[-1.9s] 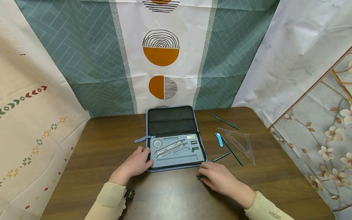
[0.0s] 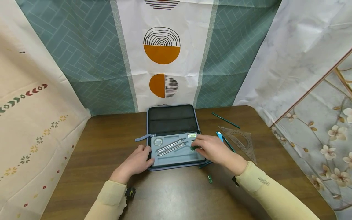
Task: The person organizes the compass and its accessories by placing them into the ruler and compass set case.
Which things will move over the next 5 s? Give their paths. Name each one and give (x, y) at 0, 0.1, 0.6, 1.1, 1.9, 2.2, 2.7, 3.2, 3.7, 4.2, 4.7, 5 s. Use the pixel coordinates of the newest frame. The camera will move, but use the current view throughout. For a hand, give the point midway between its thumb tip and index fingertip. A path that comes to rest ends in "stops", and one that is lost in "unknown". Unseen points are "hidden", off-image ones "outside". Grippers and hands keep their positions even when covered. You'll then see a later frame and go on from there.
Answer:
small dark green lead case: (195, 148) (194, 146) (187, 141) (182, 138) (177, 137) stops
right hand: (193, 149) (192, 148) (185, 143) (179, 140) (175, 138) (175, 138) (174, 138) (174, 139) (174, 139) (174, 139) (177, 139) (181, 140)

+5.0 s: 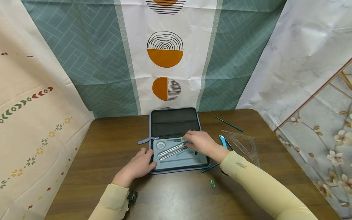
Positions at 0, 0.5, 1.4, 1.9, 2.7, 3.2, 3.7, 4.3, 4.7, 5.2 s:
small translucent green cap: (213, 184) (213, 184) (213, 184) (213, 184) (214, 184) (213, 184) (211, 184) (207, 179) (200, 166) (191, 151)
right hand: (183, 143) (191, 150) (203, 166) (207, 177) (211, 186) (211, 186) (209, 186) (205, 180) (200, 166) (191, 154)

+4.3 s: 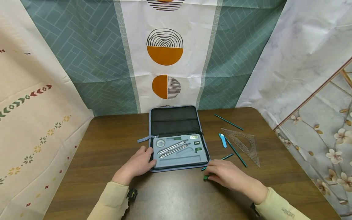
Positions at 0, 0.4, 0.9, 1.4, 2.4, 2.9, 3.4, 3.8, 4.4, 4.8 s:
small translucent green cap: (207, 177) (200, 164) (191, 150) (182, 143) (172, 139) (170, 139) stops
right hand: (205, 179) (199, 165) (190, 152) (182, 145) (171, 140) stops

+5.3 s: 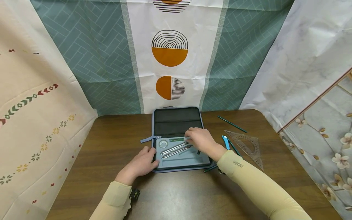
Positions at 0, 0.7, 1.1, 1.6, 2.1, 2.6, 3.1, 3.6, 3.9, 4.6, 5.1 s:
green pencil: (211, 169) (211, 169) (211, 169) (211, 169) (222, 165) (222, 165) (222, 167) (221, 168) (220, 170) (204, 165) (193, 160)
right hand: (185, 140) (205, 146) (215, 152) (219, 162) (220, 166) (220, 167) (220, 167) (220, 168) (219, 169) (206, 165) (194, 162)

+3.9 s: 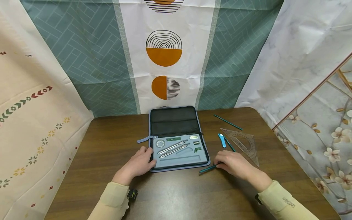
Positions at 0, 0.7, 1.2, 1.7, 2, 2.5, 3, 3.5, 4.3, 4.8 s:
green pencil: (215, 167) (200, 162) (189, 158) (181, 160) (178, 161) stops
right hand: (215, 167) (202, 163) (191, 160) (182, 160) (179, 161) (177, 162) (178, 163) (178, 163) (196, 156) (213, 153)

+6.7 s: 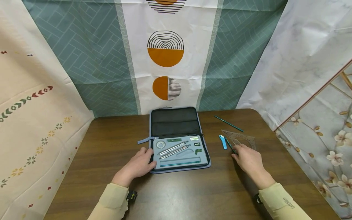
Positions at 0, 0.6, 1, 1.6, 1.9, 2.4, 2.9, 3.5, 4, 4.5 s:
green pencil: (234, 152) (235, 152) (235, 152) (236, 151) (235, 149) (225, 146) (213, 147) (196, 152) (184, 156) (177, 161)
right hand: (231, 154) (233, 154) (234, 154) (236, 153) (235, 152) (227, 149) (216, 151) (201, 153) (190, 157) (184, 160)

